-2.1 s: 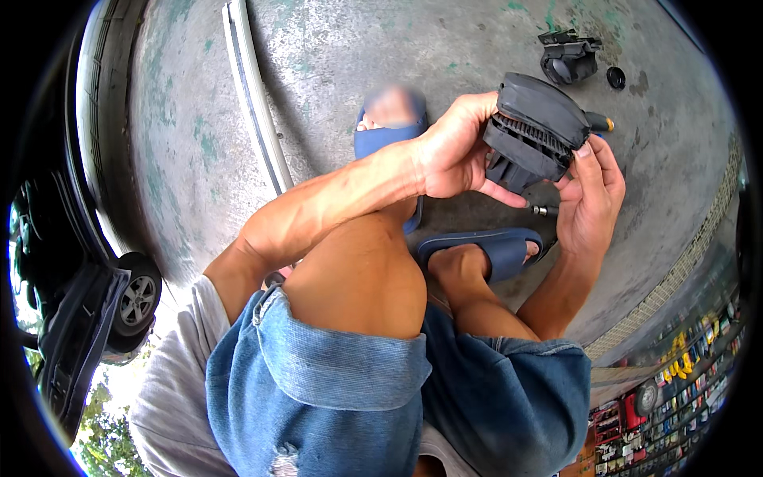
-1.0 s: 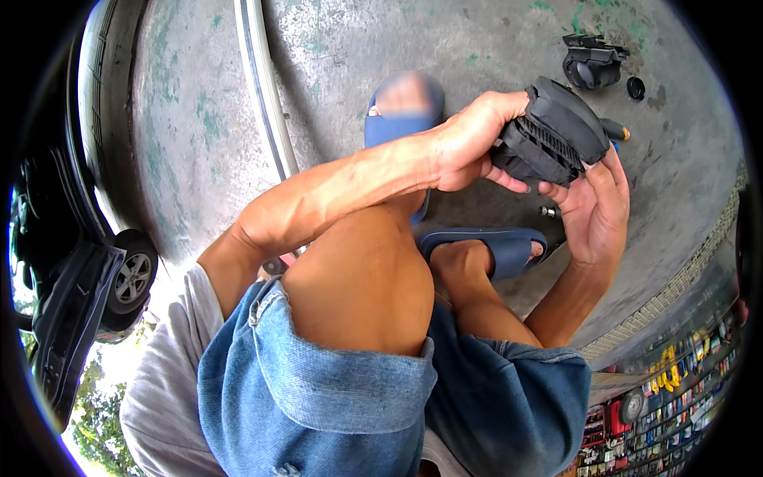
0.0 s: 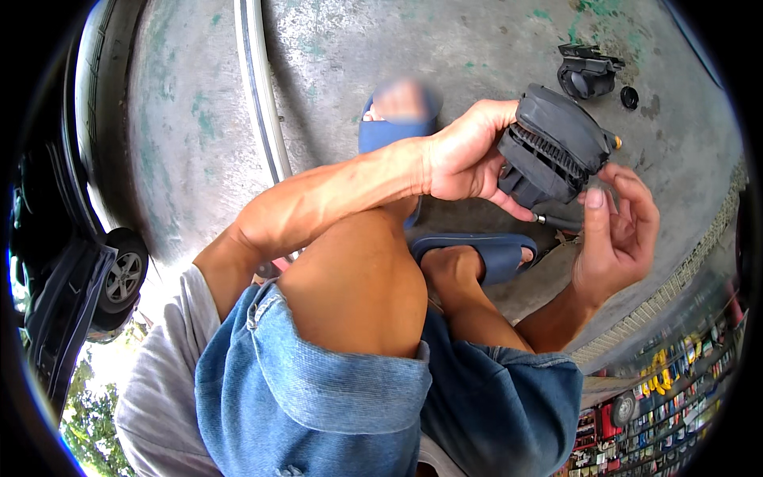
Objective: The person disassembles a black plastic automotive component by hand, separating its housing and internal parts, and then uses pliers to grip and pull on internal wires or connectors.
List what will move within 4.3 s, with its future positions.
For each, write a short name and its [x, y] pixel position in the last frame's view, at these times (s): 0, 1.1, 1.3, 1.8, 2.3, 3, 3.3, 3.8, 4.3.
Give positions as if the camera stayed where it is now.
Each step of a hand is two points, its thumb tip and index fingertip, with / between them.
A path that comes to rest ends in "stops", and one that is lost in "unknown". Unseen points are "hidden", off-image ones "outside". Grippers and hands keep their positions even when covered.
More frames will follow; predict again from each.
black plastic automotive assembly: [553, 145] [540, 151] [543, 152] [544, 158] [540, 156] [538, 151] [539, 143] stops
left hand: [535, 107]/[564, 150] [524, 117]/[557, 172] [528, 118]/[560, 172] [527, 119]/[560, 178] [525, 120]/[558, 180] [522, 119]/[555, 167] [526, 107]/[554, 149] [533, 108]/[552, 138] [530, 116]/[543, 143]
right hand: [595, 191]/[620, 174] [584, 196]/[593, 180] [581, 199]/[594, 188] [576, 204]/[595, 198] [575, 197]/[601, 184] [565, 199]/[592, 190] [541, 197]/[598, 170] [538, 175]/[589, 159] [522, 170]/[554, 146]

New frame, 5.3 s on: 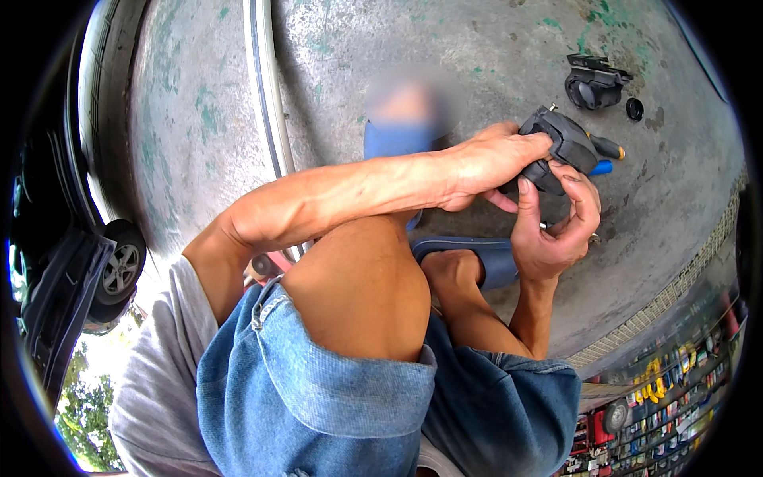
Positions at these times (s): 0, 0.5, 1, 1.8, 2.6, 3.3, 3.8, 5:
black plastic automotive assembly: [554, 148] [549, 149] [561, 160] [563, 160] [566, 167] [558, 169] [557, 169] [554, 164]
left hand: [550, 140]/[547, 159] [542, 127]/[555, 157] [547, 127]/[561, 170] [547, 140]/[558, 159] [556, 149]/[561, 173] [551, 141]/[555, 172] [547, 135]/[554, 172] [529, 125]/[554, 179]
right hand: [525, 179]/[568, 174] [545, 181]/[596, 177] [558, 193]/[608, 183] [543, 193]/[615, 178] [535, 195]/[614, 174] [531, 192]/[600, 172] [530, 192]/[601, 173] [535, 209]/[645, 189]

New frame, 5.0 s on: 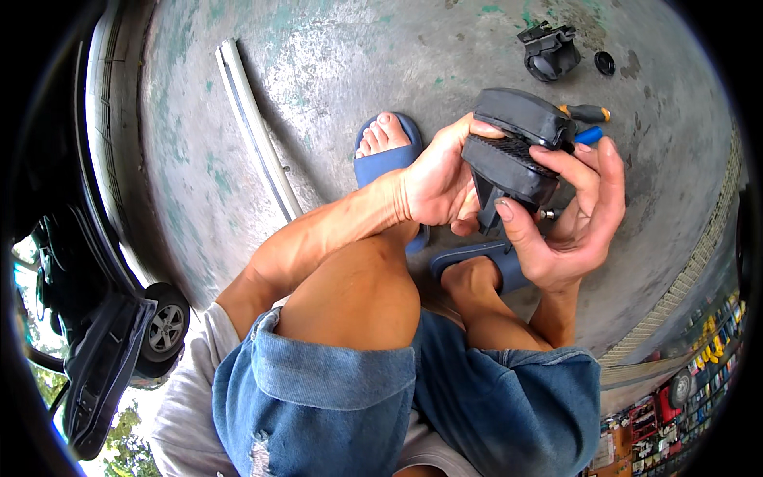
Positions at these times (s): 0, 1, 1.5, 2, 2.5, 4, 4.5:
black plastic automotive assembly: [517, 149] [522, 154] [520, 148] [526, 118] [529, 136] [525, 178] [531, 180]
left hand: [486, 119]/[534, 164] [492, 124]/[529, 174] [495, 120]/[528, 166] [515, 128]/[514, 110] [507, 166]/[517, 87] [534, 190]/[553, 144] [546, 197]/[570, 152]
right hand: [504, 200]/[608, 139] [504, 195]/[577, 170] [504, 198]/[564, 182] [556, 191]/[598, 143] [541, 199]/[577, 127] [554, 220]/[569, 142] [561, 226]/[572, 146]

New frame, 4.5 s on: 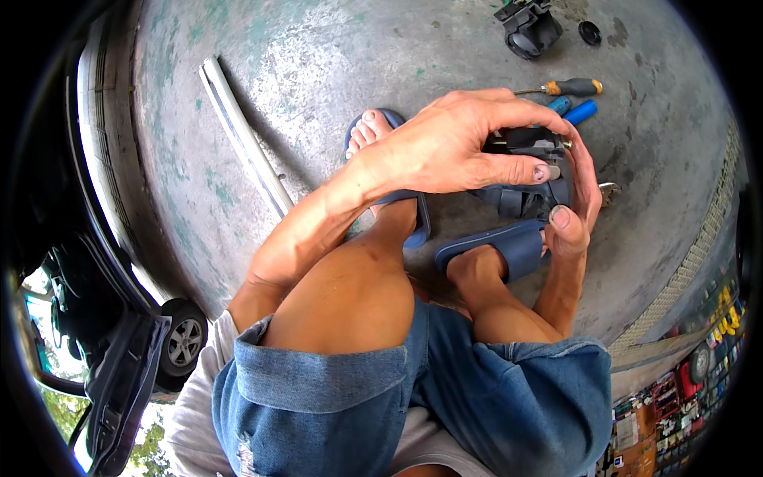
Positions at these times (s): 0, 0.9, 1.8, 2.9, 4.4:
black plastic automotive assembly: [522, 165] [490, 188] [512, 173] [512, 138] [482, 115]
locking pliers with black and red grip: [606, 193] [606, 193] [606, 193] [578, 205] [592, 250]
left hand: [538, 181]/[559, 131] [488, 203]/[512, 127] [531, 196]/[533, 139] [527, 192]/[498, 97] [495, 156]/[473, 68]
right hand: [557, 210]/[565, 124] [499, 233]/[536, 112] [581, 188]/[617, 190] [562, 196]/[612, 200] [605, 266]/[583, 184]

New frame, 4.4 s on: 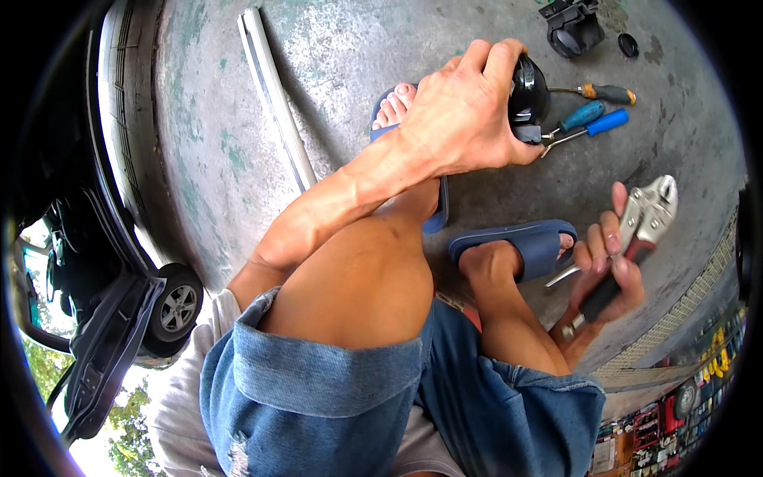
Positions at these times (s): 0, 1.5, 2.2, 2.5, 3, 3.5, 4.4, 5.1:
black plastic automotive assembly: [522, 98] [539, 79] [550, 83] [553, 87] [553, 87] [555, 92] [551, 98] [540, 115]
locking pliers with black and red grip: [626, 244] [550, 189] [553, 190] [555, 191] [552, 190] [551, 190] [551, 191] [536, 200]
left hand: [529, 142]/[519, 50] [527, 123]/[517, 49] [518, 100]/[541, 39] [519, 107]/[545, 43] [518, 93]/[543, 40] [522, 101]/[547, 45] [518, 99]/[540, 46] [510, 121]/[538, 86]
right hand: [629, 270]/[612, 185] [526, 244]/[521, 174] [527, 237]/[529, 176] [529, 238]/[529, 176] [527, 237]/[526, 180] [528, 232]/[523, 190] [521, 219]/[524, 193] [501, 221]/[509, 203]

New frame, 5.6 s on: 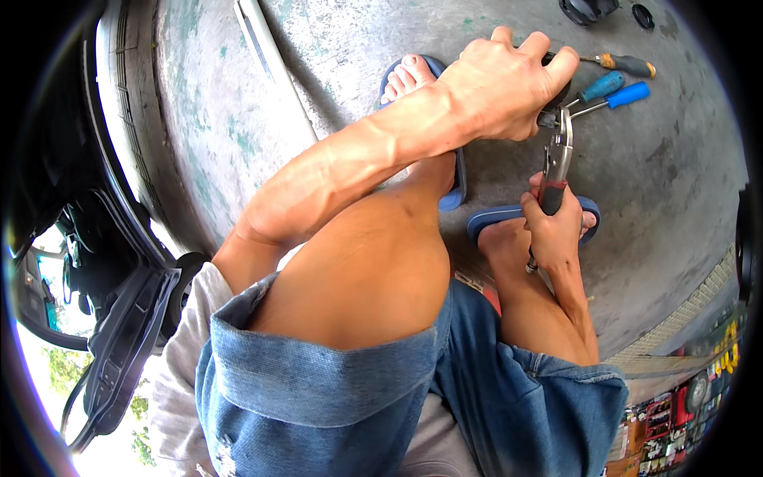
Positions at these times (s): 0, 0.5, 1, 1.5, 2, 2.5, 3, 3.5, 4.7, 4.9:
black plastic automotive assembly: [552, 95] [546, 81] [555, 99] [561, 98] [532, 92] [517, 103] [514, 105] [511, 109] [528, 110] [526, 102]
locking pliers with black and red grip: [554, 178] [553, 160] [559, 180] [563, 179] [563, 178] [557, 181] [560, 182] [559, 184] [565, 184] [564, 179]
left hand: [525, 102]/[551, 66] [527, 96]/[550, 49] [534, 118]/[543, 73] [541, 117]/[547, 68] [572, 114]/[565, 60] [574, 115]/[554, 85] [565, 96]/[555, 92] [573, 100]/[558, 97] [579, 112]/[567, 96] [571, 107]/[560, 71]
right hand: [527, 195]/[533, 184] [524, 175]/[531, 176] [527, 208]/[529, 202] [535, 211]/[537, 201] [532, 214]/[536, 201] [533, 218]/[534, 204] [535, 222]/[537, 208] [539, 224]/[539, 207] [538, 217]/[540, 204] [539, 210]/[544, 198]

